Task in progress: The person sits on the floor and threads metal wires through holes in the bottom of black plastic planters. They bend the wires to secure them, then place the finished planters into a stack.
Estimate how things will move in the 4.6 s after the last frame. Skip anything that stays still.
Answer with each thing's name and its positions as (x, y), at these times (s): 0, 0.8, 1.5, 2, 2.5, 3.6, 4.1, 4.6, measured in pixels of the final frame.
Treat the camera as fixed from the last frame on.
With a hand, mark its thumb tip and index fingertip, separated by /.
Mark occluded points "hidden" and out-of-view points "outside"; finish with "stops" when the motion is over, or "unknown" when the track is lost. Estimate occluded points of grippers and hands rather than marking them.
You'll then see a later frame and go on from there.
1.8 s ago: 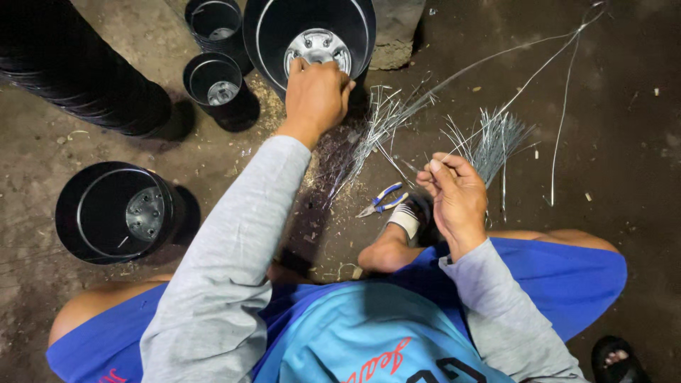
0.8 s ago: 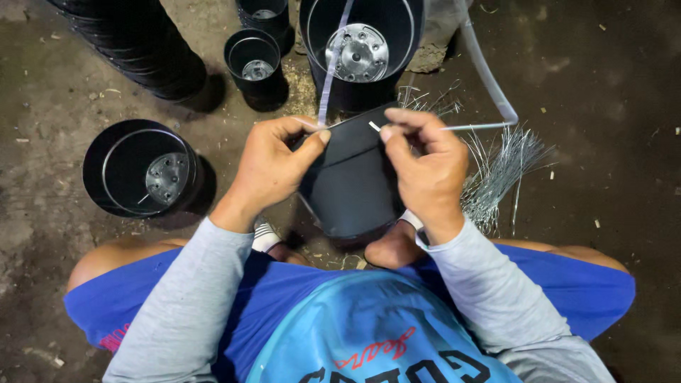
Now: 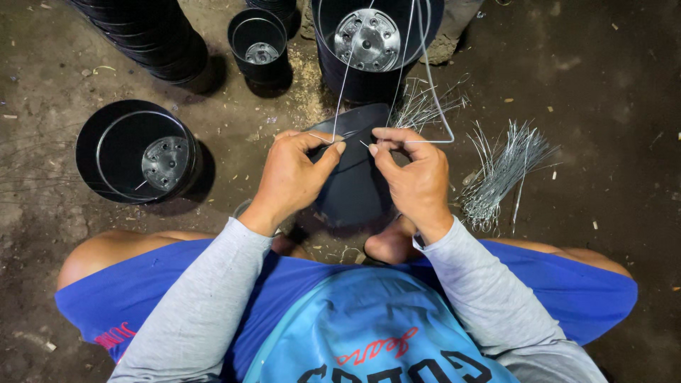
black plastic planter: (349, 170) (329, 168) (321, 186) (325, 207) (333, 217) (339, 187) (344, 185) (334, 182)
three-legged wire hanger: (399, 59) (358, 73) (336, 69) (340, 81) (333, 82) (362, 104) (365, 104) (341, 105)
left hand: (341, 150)/(338, 145) (337, 165)/(339, 157) (335, 172)/(330, 165) (334, 182)/(331, 160) (339, 194)/(340, 170) (356, 193)/(348, 182) (362, 194)/(365, 177) (354, 182)/(351, 178)
right hand: (375, 149)/(379, 132) (369, 155)/(368, 141) (354, 169)/(352, 154) (350, 182)/(352, 167) (352, 197)/(353, 183) (362, 206)/(361, 185) (370, 193)/(370, 192) (367, 198)/(368, 198)

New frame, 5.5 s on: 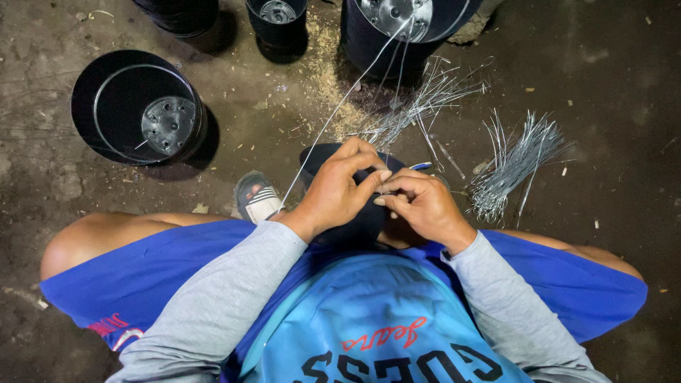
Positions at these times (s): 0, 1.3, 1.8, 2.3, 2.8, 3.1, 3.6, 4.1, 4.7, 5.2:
black plastic planter: (351, 194) (381, 196) (355, 170) (346, 161) (353, 163) (354, 183) (353, 180) (347, 193) (346, 160) (354, 174)
three-legged wire hanger: (378, 80) (405, 61) (357, 63) (374, 63) (394, 57) (373, 65) (353, 73) (341, 89) (368, 80) (376, 82)
left hand: (382, 176)/(382, 170) (352, 162)/(352, 168) (359, 150)/(355, 147) (346, 166)/(357, 156) (348, 163)/(351, 154) (350, 158)/(353, 152) (352, 159)/(354, 154) (360, 153)/(361, 152) (363, 175)/(364, 171) (368, 177)/(368, 174)
right hand: (380, 200)/(382, 192) (456, 177)/(456, 176) (383, 180)/(379, 175) (388, 164)/(390, 164) (400, 148)/(400, 151) (383, 151)/(388, 149) (376, 155)/(382, 152) (366, 169)/(372, 160) (371, 179)/(377, 172) (376, 185)/(381, 174)

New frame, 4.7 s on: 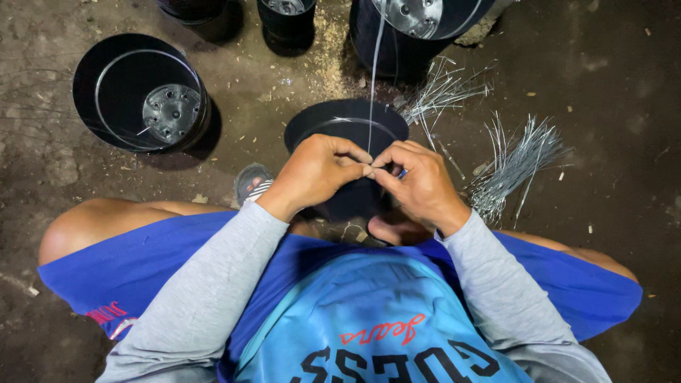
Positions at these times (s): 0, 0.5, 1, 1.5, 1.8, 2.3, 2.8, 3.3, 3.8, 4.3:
black plastic planter: (348, 154) (355, 168) (359, 184) (352, 157) (350, 166) (350, 182) (365, 183) (349, 167) (341, 149) (319, 156)
three-legged wire hanger: (373, 74) (381, 77) (386, 73) (365, 69) (365, 71) (374, 72) (407, 76) (342, 109) (345, 108) (336, 118)
left hand: (364, 169)/(366, 166) (369, 172)/(369, 170) (377, 173)/(371, 151) (374, 150)/(375, 153) (373, 149)/(370, 149) (378, 163)/(377, 156) (386, 180)/(385, 172) (339, 83)/(324, 62) (349, 94)/(343, 89) (342, 96)/(345, 74)
right hand: (372, 174)/(378, 167) (376, 180)/(382, 170) (387, 166)/(387, 164) (383, 165)/(384, 160) (382, 168)/(384, 167) (375, 167)/(386, 165) (385, 198)/(390, 192) (353, 212)/(362, 208) (342, 203)/(343, 195) (391, 175)/(376, 141)

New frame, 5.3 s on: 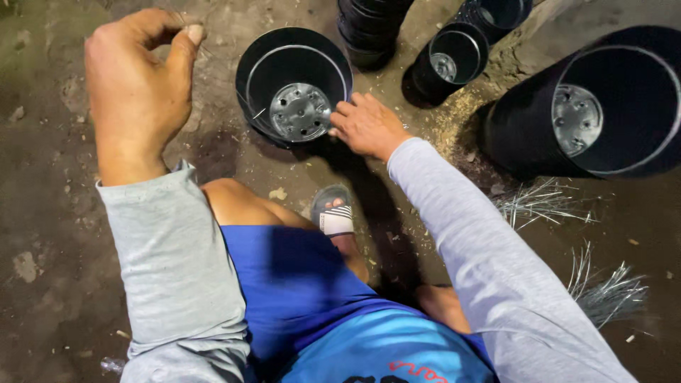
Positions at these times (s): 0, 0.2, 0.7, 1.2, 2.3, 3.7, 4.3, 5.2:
three-legged wire hanger: hidden hidden hidden hidden (504, 208) (540, 233) (529, 224) (531, 231)
left hand: (185, 36)/(181, 27) (180, 49)/(172, 22) unknown
right hand: (320, 132)/(326, 121) (313, 139)/(321, 128) (363, 192)/(364, 168) (482, 213)/(484, 212) (482, 194)/(489, 191) (577, 256)/(590, 255) (594, 234)/(582, 226) (641, 211)/(628, 209)

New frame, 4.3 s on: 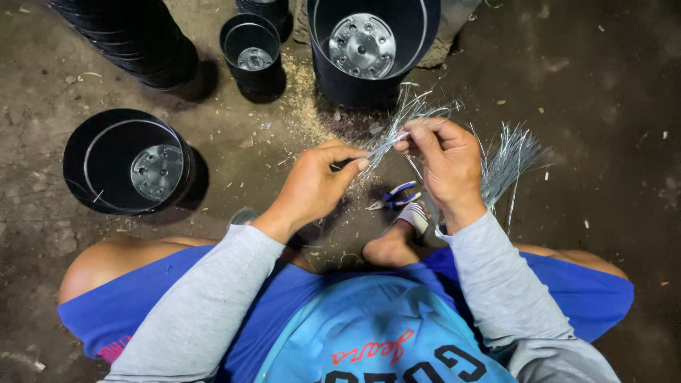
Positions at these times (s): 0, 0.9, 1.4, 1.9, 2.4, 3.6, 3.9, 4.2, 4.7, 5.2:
three-legged wire hanger: (372, 152) (375, 156) (377, 154) (347, 156) (341, 159) (338, 150) (341, 144) (339, 149) (332, 148) (311, 124)
left hand: (363, 165)/(367, 156) (362, 175)/(365, 165) (344, 164)/(348, 154) (338, 121)/(344, 118) (327, 128)/(328, 109) (320, 124)/(324, 115) (318, 126)/(320, 116) (316, 123)/(320, 110) (335, 135)/(341, 115) (339, 147)/(334, 101)
right hand: (420, 129)/(411, 128) (431, 92)/(425, 95) (411, 91)/(405, 95) (356, 153)/(351, 150) (354, 172)/(355, 174) (390, 157)/(386, 165) (386, 165)/(384, 173) (362, 181)/(365, 186) (354, 160)/(351, 147) (364, 127)/(363, 132)

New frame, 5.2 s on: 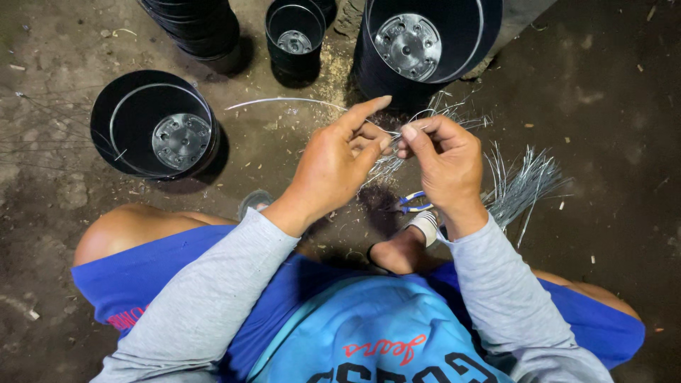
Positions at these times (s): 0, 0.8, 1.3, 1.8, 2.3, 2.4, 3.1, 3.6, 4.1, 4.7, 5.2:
black plastic planter: (429, 36) (429, 36) (429, 36) (429, 36) (429, 36) (429, 36) (429, 36) (432, 16) (437, 67) (406, 175) (398, 172)
three-legged wire hanger: (356, 117) (381, 129) (377, 157) (428, 166) (451, 139) (446, 138) (447, 140) (608, 188) outside (446, 59) (442, 65)
left hand: (382, 145)/(386, 98) (376, 117)/(375, 107) (377, 108)/(377, 111) (445, 114)/(446, 108) (479, 72)/(468, 80) (470, 72)/(458, 77) (490, 82)/(479, 68) (438, 75)/(434, 67) (445, 68)/(442, 56) (404, 159)/(405, 148) (406, 162)/(409, 149)
right hand: (408, 129)/(405, 134) (398, 128)/(399, 113) (403, 190)/(400, 186) (437, 234)/(434, 230) (452, 226)/(438, 216) (463, 222)/(445, 213) (456, 228)/(450, 218) (495, 206)/(490, 196) (569, 162)/(580, 140) (436, 160)/(445, 132) (431, 162)/(437, 138)

